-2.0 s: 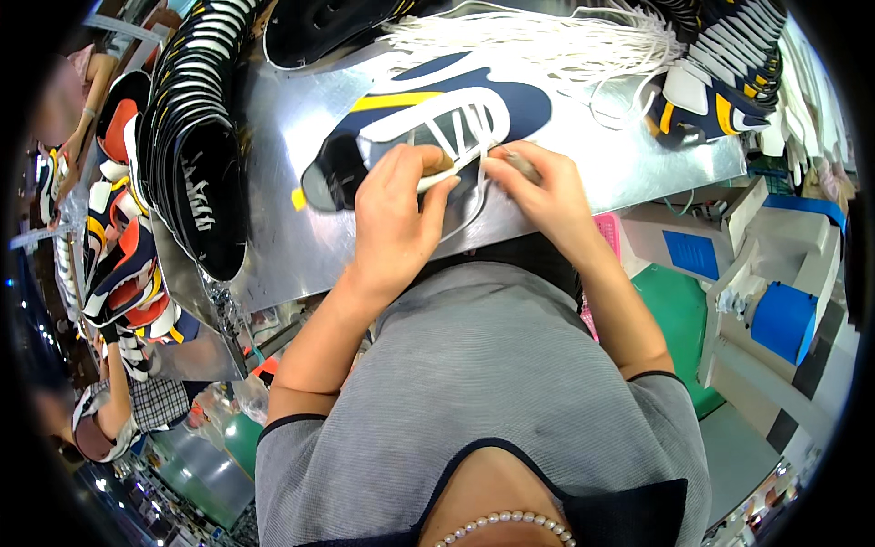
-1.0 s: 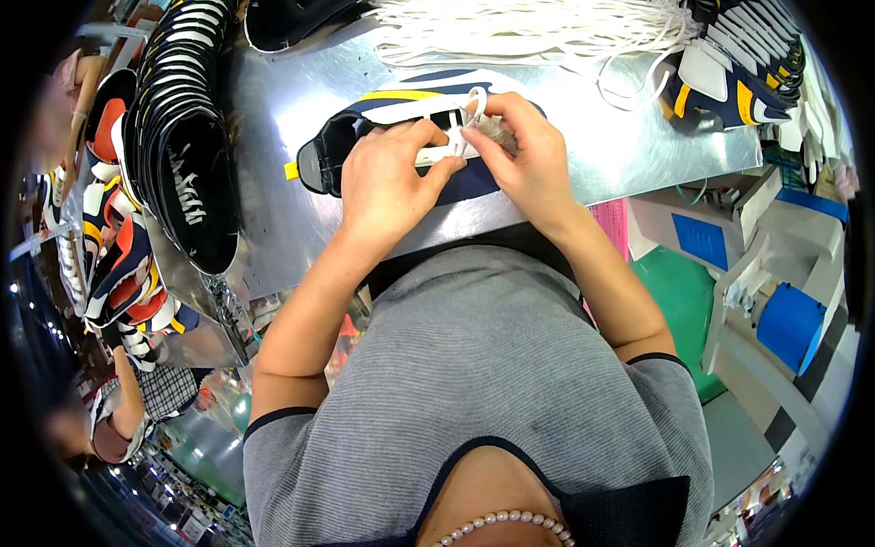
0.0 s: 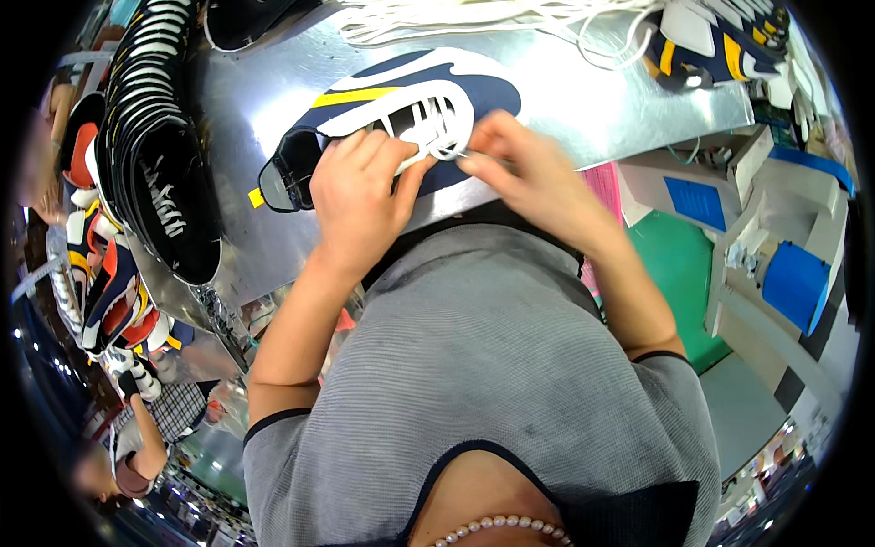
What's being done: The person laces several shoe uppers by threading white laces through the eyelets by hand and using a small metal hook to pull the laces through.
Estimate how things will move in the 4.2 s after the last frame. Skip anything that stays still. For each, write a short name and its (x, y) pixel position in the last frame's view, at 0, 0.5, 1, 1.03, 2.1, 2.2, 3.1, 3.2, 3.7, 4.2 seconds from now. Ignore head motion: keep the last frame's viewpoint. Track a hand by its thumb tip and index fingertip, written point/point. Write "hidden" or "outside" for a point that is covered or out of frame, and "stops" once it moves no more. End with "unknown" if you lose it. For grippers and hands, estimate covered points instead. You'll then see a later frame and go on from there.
navy, white and yellow shoe upper: (396, 127) (366, 141) (383, 142) (382, 141) (370, 142) (369, 147) (382, 143) (388, 140) (378, 139) (374, 132)
white shoelace: (437, 134) (422, 176) (420, 140) (420, 141) (414, 151) (415, 150) (407, 137) (400, 142) (417, 140) (404, 114)
small metal lacing hook: (479, 159) (422, 126) (474, 65) (466, 70) hidden hidden (445, 121) (455, 218) (466, 164) (436, 129)
left hand: (426, 162)/(409, 156) (407, 178)/(401, 173) (410, 167)/(375, 119) (406, 160)/(368, 115) (396, 135)/(379, 104) (387, 137)/(366, 105) (394, 123)/(374, 82) (382, 106)/(366, 76) (376, 177)/(362, 151) (396, 164)/(369, 148)
right hand: (469, 163)/(480, 147) (411, 147)/(407, 130) (427, 92)/(428, 80) (421, 97)/(422, 85) (407, 119)/(410, 102) (415, 123)/(418, 104) (420, 136)/(408, 120) (423, 207)/(412, 204) (434, 173)/(435, 165) (395, 138)/(405, 141)

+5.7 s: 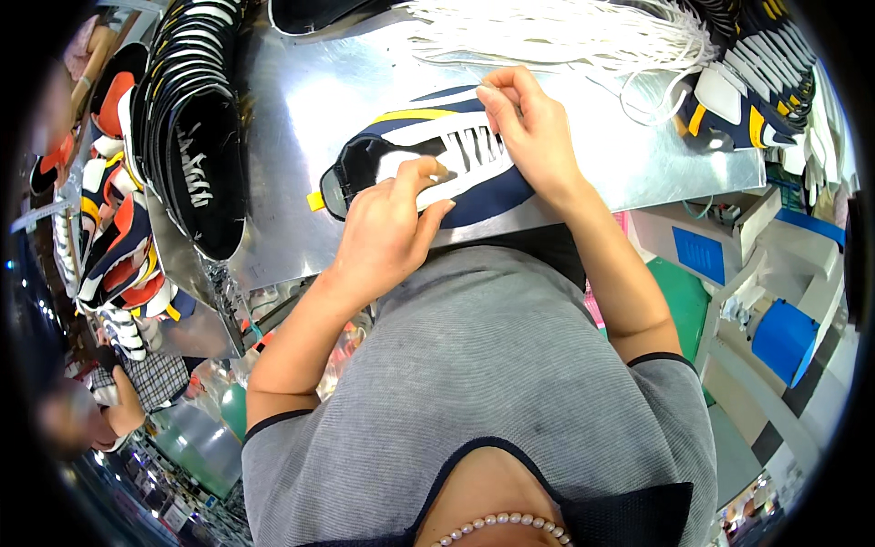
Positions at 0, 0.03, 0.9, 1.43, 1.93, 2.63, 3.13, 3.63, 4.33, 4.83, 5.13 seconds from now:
navy, white and yellow shoe upper: (435, 157) (435, 159) (429, 168) (419, 190) (232, 150) (203, 227) (201, 175) stops
white shoelace: (473, 148) (472, 149) (477, 148) hidden hidden (205, 226) (194, 175) stops
small metal lacing hook: hidden hidden hidden hidden (523, 123) (502, 136) (515, 127) (564, 39) hidden hidden hidden
navy, white and yellow shoe upper: (321, 12) (321, 12) (321, 12) (321, 12) (321, 12) (321, 12) (321, 12) outside (306, 79) (362, 118) (414, 130)
small nested stack of shoe uppers: hidden hidden outside outside outside outside outside outside outside (317, 32) (317, 32)
left hand: (442, 205)/(432, 168) (438, 209)/(431, 174) (364, 232)/(356, 212) (392, 244)/(391, 154) (293, 84)/(259, 75) (224, 123)/(193, 162) (330, 86)/(270, 72) outside outside (262, 165)/(332, 68) (295, 176)/(273, 149)
right hand: (480, 95)/(487, 94) (477, 95)/(487, 93) (500, 95)/(497, 92) (452, 104)/(437, 107) (495, 125)/(497, 122) (480, 144)/(484, 135) (490, 127)/(491, 128) (542, 38)/(543, 31) outside unknown

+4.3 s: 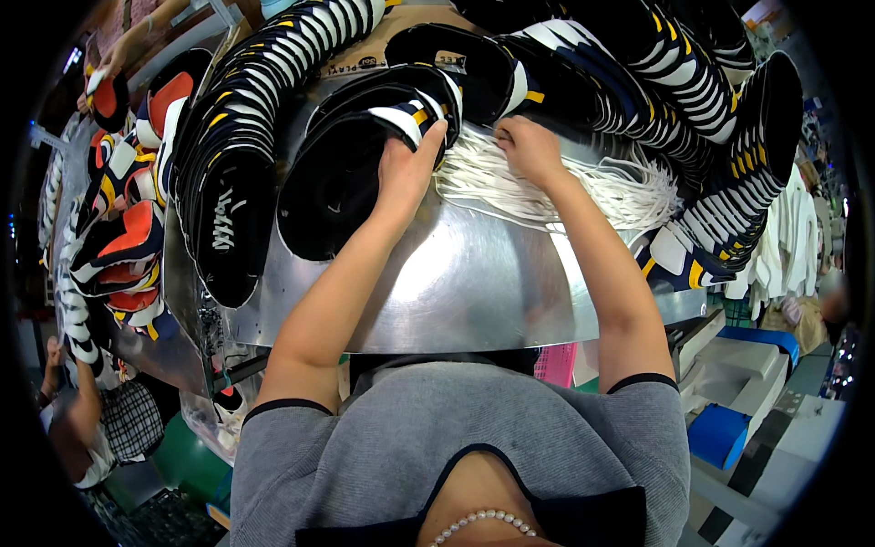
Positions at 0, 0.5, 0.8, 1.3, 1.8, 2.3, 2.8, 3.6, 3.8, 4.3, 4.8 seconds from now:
small metal lacing hook: hidden hidden hidden (501, 243) (580, 332) (514, 292) (505, 294) (561, 247) (510, 239) (590, 277) (514, 268)
navy, white and yellow shoe upper: (349, 178) (420, 259) (428, 257) (428, 273) (432, 228) (444, 254) (440, 265) (422, 273) (415, 269) (397, 236) (444, 193)
white shoelace: hidden (656, 137) (508, 321) (482, 287) (495, 296) (491, 274) (483, 297) (485, 329) (479, 328) (482, 315) (493, 230)
small nested stack of shoe uppers: (386, 98) (378, 148) stops
left hand: (439, 124)/(418, 119) (362, 283)/(414, 222) (323, 264)/(311, 234) (448, 224)/(445, 252) (460, 210)/(468, 215) (467, 252)/(476, 250) (464, 266)/(470, 257) (444, 282)/(449, 273) (442, 267)/(442, 248) (419, 267)/(411, 250) (460, 250)/(458, 233)
right hand: (499, 142)/(500, 135) (798, 165)/(782, 112) (660, 334)/(651, 334) (480, 237)/(477, 238) (554, 320)/(550, 316) (488, 282)/(486, 287) (490, 290)/(501, 280) (522, 252)/(536, 226) (474, 249)/(494, 225) (559, 273)/(578, 253) (478, 269)/(479, 271)

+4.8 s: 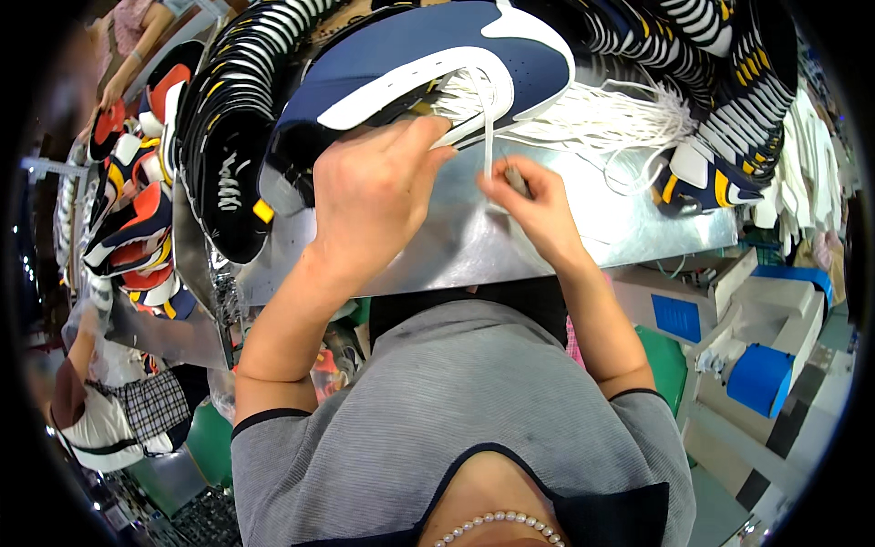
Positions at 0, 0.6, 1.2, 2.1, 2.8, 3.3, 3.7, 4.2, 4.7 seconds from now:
small metal lacing hook: (517, 181) (561, 284) (492, 165) (507, 236) (562, 243) (552, 185) (561, 190) (541, 203) (538, 198)
navy, white and yellow shoe upper: (417, 93) (429, 200) (428, 207) (436, 207) (424, 199) (440, 197) (441, 197) (430, 209) (435, 210)
white shoelace: (488, 144) (548, 251) (474, 191) (487, 215) (500, 219) (512, 257) (514, 258) (485, 272) (479, 264)
left hand: (446, 150)/(439, 130) (445, 225)/(440, 207) (466, 213)/(451, 212) (471, 207)/(458, 209) (436, 227)/(441, 214) (469, 217)/(463, 234) (463, 216)/(461, 210) (446, 224)/(440, 217) (443, 210)/(442, 206)
right hand: (478, 186)/(481, 190) (531, 288)/(528, 279) (462, 167)/(473, 155) (497, 233)/(509, 209) (542, 252)/(549, 235) (506, 195)/(534, 162) (517, 195)/(547, 166) (501, 208)/(525, 187) (501, 205)/(517, 182)

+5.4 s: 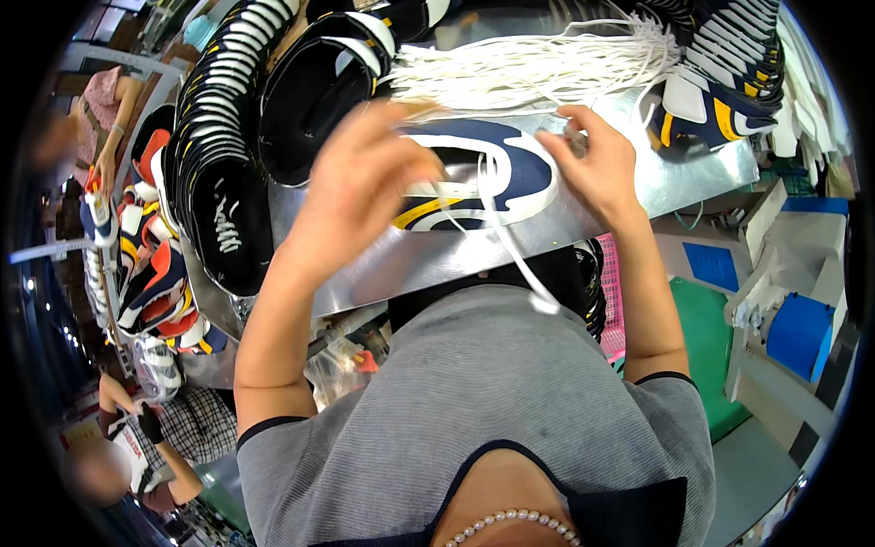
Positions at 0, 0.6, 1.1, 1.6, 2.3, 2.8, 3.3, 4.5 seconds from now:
small metal lacing hook: (576, 139) (517, 154) (502, 161) (505, 167) (500, 155) (497, 147) hidden (518, 232)
white shoelace: (495, 226) (488, 201) (494, 210) (493, 213) (500, 226) (499, 214) (503, 199) (489, 202)
left hand: (439, 195)/(429, 192) (431, 180)/(427, 173) (472, 155)/(466, 160) (473, 165)/(466, 167) (473, 183)/(474, 175) (474, 179)/(468, 161) (381, 224)/(372, 210) (457, 213)/(455, 186)
right hand: (546, 139)/(560, 121) (485, 160)/(487, 143) (481, 173)/(497, 139) (491, 176)/(503, 154) (487, 176)/(497, 173) (493, 149)/(494, 138) (501, 128)/(508, 116) (482, 227)/(481, 232)

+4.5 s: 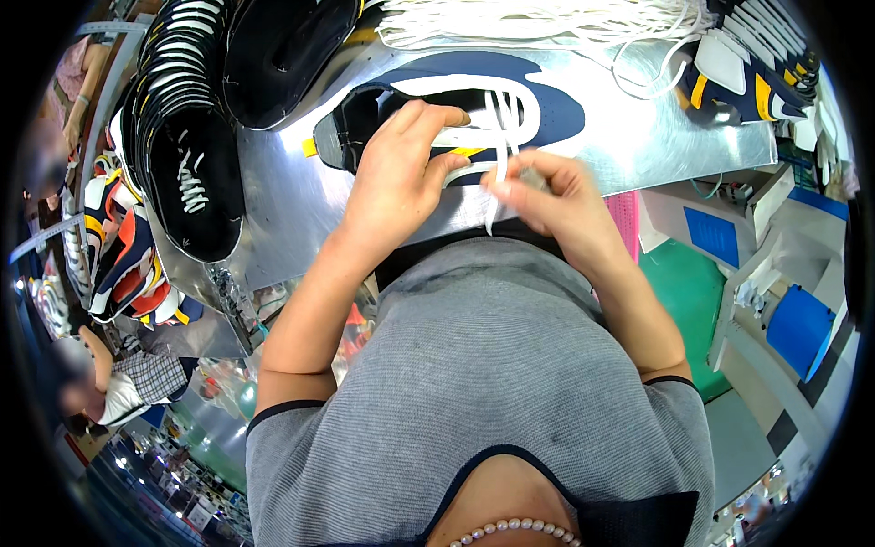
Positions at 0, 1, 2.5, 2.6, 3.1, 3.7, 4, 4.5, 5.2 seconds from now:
small metal lacing hook: (536, 182) (527, 169) (609, 29) (635, 17) (500, 105) (547, 130) (568, 143) (521, 181) (559, 107)
navy, white and yellow shoe upper: (448, 120) (442, 116) (451, 140) (453, 140) (440, 150) (439, 139) (436, 131) (440, 129) (394, 7)
white shoelace: (502, 144) (503, 96) (506, 131) (510, 125) (492, 161) (452, 163) (492, 137) (474, 133) (493, 72)
left hand: (459, 155)/(458, 122) (476, 152)/(453, 124) (464, 190)/(452, 163) (463, 193)/(449, 159) (459, 143)/(431, 112) (439, 153)/(439, 122) (440, 125)/(417, 90) (450, 195)/(425, 138) (428, 107)/(446, 85)
right hand: (493, 173)/(490, 178) (506, 163)/(519, 162) (525, 62)/(515, 38) (545, 31)/(535, 5) (468, 116)/(473, 95) (462, 147)/(467, 124) (533, 149)/(550, 132) (506, 182)/(525, 171) (506, 119)/(476, 124)

